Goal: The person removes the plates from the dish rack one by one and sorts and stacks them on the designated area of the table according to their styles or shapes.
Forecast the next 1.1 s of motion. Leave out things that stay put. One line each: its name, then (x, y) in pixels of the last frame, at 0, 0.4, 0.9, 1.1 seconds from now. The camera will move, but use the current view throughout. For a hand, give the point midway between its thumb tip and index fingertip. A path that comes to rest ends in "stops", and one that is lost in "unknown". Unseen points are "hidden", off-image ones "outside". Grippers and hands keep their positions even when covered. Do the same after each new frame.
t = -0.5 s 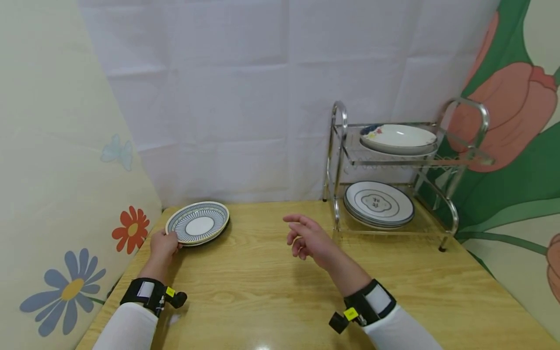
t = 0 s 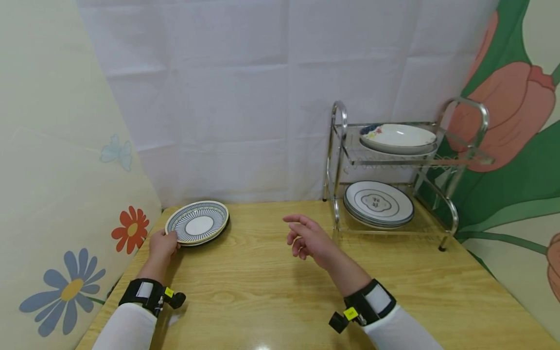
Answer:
left hand: (184, 234) (176, 231) (201, 214) (222, 210)
right hand: (297, 223) (298, 222) (306, 199) (319, 173)

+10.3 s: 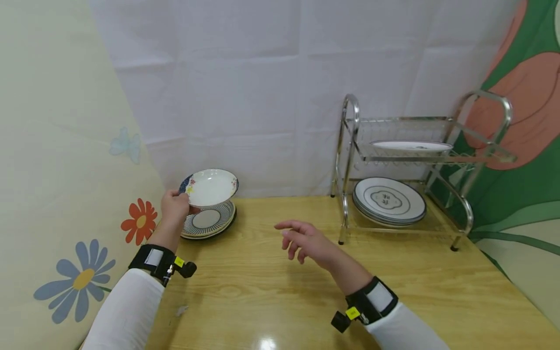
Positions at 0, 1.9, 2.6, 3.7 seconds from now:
white floral dish with blue ends: (210, 188) hidden (206, 211) (216, 209)
right hand: (289, 230) (278, 248) (279, 248) (280, 229)

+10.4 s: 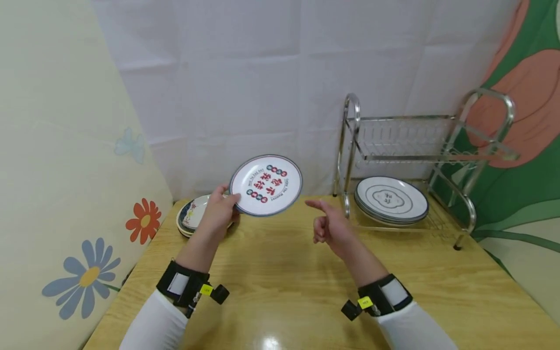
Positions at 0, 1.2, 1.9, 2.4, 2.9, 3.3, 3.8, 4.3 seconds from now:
white plate with red characters: (266, 185) (206, 205) stops
left hand: (249, 188) (196, 208) (195, 217) (194, 221) unknown
right hand: (324, 201) (249, 274) (246, 276) (247, 277) (249, 277) (255, 263) (315, 212) (383, 179)

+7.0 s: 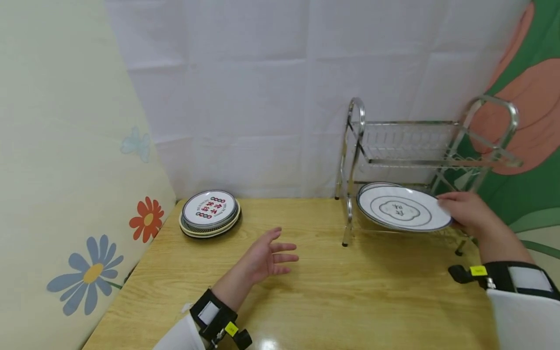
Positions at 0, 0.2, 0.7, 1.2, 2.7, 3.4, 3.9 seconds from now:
white plate with gray emblem: hidden (387, 214) (321, 226) (309, 230) (294, 195) (285, 211) (285, 212)
left hand: (293, 230) (294, 229) (292, 221) (285, 225) (280, 204) (274, 219) (273, 221)

